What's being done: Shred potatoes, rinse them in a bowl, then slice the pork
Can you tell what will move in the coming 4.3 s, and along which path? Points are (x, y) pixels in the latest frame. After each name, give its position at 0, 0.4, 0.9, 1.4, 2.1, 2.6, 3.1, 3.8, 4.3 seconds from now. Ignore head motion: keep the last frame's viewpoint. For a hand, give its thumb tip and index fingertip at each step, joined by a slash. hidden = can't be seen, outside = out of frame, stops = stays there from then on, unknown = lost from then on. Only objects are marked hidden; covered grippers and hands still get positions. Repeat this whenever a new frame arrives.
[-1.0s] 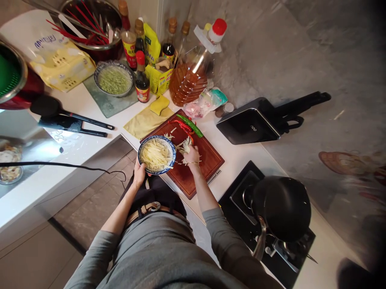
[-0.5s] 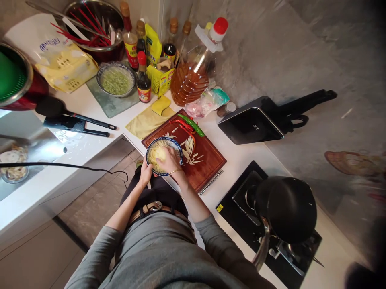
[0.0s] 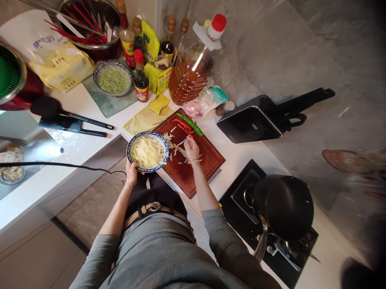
blue and white patterned bowl: (148, 152) (142, 150) (143, 150) (144, 151) (145, 150) (139, 151) (140, 150) (146, 152) (150, 154)
shredded potato strips: (183, 149) (184, 150) (175, 148) (175, 148) (175, 148) (171, 147) (170, 149) (173, 150) (175, 149)
left hand: (138, 164)/(136, 157) (133, 164)/(131, 157) (134, 163)/(132, 157) (134, 163)/(133, 158) (136, 163)/(134, 157) (131, 164)/(129, 158) (132, 164)/(130, 158) (136, 164)/(134, 159) (140, 166)/(138, 158)
right hand: (187, 142)/(184, 137) (191, 144)/(191, 138) (191, 146)/(196, 141) (196, 146)/(197, 141) (190, 154)/(196, 151) (168, 136)/(171, 127) (161, 152)/(161, 138) (170, 156)/(175, 142) (178, 149)/(175, 146)

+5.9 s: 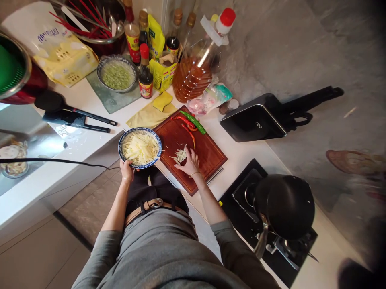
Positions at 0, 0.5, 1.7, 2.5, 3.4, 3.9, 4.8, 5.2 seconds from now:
blue and white patterned bowl: (140, 148) (150, 151) (143, 150) (146, 152) (146, 152) (143, 149) (150, 152) (147, 152)
shredded potato strips: (180, 156) (178, 154) (142, 150) (146, 152) (146, 151) (143, 149) (150, 152) (147, 152)
left hand: (131, 161)/(129, 155) (140, 163)/(139, 155) (133, 162)/(131, 158) (136, 163)/(134, 158) (136, 163)/(134, 156) (133, 162)/(132, 156) (139, 163)/(139, 155) (137, 163)/(136, 158)
right hand: (177, 164)/(185, 146) (180, 155)/(178, 153) (179, 159)/(177, 151) (167, 147)/(163, 143) (162, 144)/(161, 140) (176, 154)/(176, 154) (175, 157)/(175, 155) (164, 152)/(159, 148)

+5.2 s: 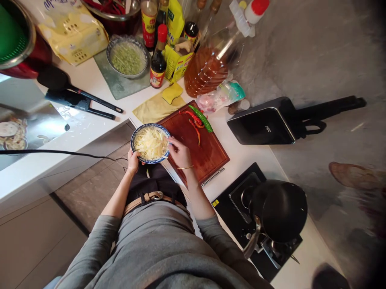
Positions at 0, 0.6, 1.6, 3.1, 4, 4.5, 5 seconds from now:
blue and white patterned bowl: (151, 144) (144, 141) (138, 138) outside outside outside outside
shredded potato strips: (151, 144) (144, 141) (137, 138) outside outside outside outside
left hand: (140, 154)/(139, 148) (134, 154)/(132, 147) (128, 152)/(127, 147) outside outside outside outside
right hand: (169, 145)/(165, 141) (178, 153)/(176, 151) (164, 136)/(162, 137) outside outside outside outside

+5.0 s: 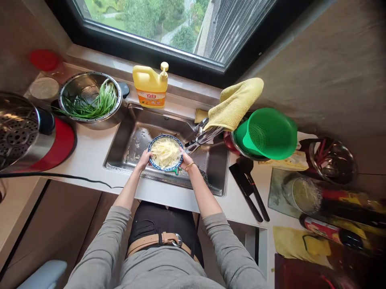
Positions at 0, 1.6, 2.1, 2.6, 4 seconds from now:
blue and white patterned bowl: (166, 153) (169, 153) (177, 156) (178, 157) (181, 165)
shredded potato strips: (166, 153) (171, 152) (179, 156) (180, 159) (184, 166)
left hand: (154, 155)/(156, 150) (181, 161)/(180, 146) (188, 164)/(188, 151) (184, 171)/(189, 153) (188, 176)/(192, 158)
right hand: (178, 148)/(174, 150) (184, 147)/(177, 149) (194, 151)/(183, 151) (194, 152)/(183, 152) (197, 159)/(188, 159)

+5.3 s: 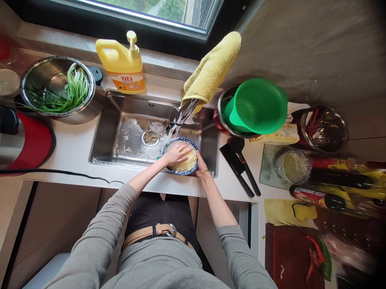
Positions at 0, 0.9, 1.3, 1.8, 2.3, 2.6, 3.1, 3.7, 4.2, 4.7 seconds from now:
blue and white patterned bowl: (182, 157) (184, 156) (188, 156) (192, 154) (180, 147) (162, 142) (150, 136) (159, 140) (162, 144) (165, 149)
shredded potato strips: (184, 158) (187, 158) (190, 157) (195, 156) (183, 148) (164, 145) (153, 137) (161, 143) (164, 145) (169, 150)
left hand: (188, 158)/(192, 150) (190, 159)/(193, 148) (193, 160)/(196, 147) (199, 159)/(201, 146) (186, 159)/(190, 138) (165, 147)/(167, 134) (152, 146)/(155, 125) (157, 138)/(166, 133) (165, 153)/(175, 140) (160, 154)/(170, 140)
right hand: (196, 150)/(189, 151) (197, 149)/(193, 149) (199, 147)/(197, 145) (202, 146)/(202, 143) (194, 144)/(189, 143) (176, 137)/(170, 138) (163, 131)/(159, 133) (173, 134)/(167, 136) (177, 139)/(169, 140) (181, 145)/(173, 145)

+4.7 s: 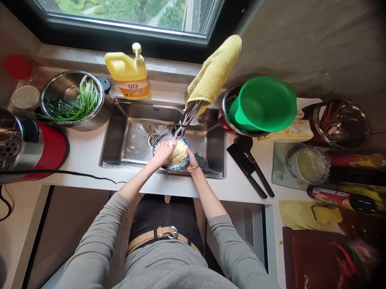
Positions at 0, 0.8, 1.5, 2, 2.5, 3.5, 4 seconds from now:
blue and white patterned bowl: (171, 152) (187, 156) (182, 152) (187, 153) (189, 154) stops
shredded potato strips: (175, 153) (189, 156) (185, 152) (187, 152) (192, 155) stops
left hand: (167, 156)/(176, 142) (197, 170)/(200, 153) (190, 166)/(196, 148) (188, 134)/(191, 131) (198, 160)/(202, 150) (192, 159)/(198, 149) (198, 163)/(205, 154)
right hand: (187, 147)/(179, 147) (202, 155)/(195, 153) (197, 149)/(190, 148) (202, 150)/(195, 150) (206, 152)/(198, 150) stops

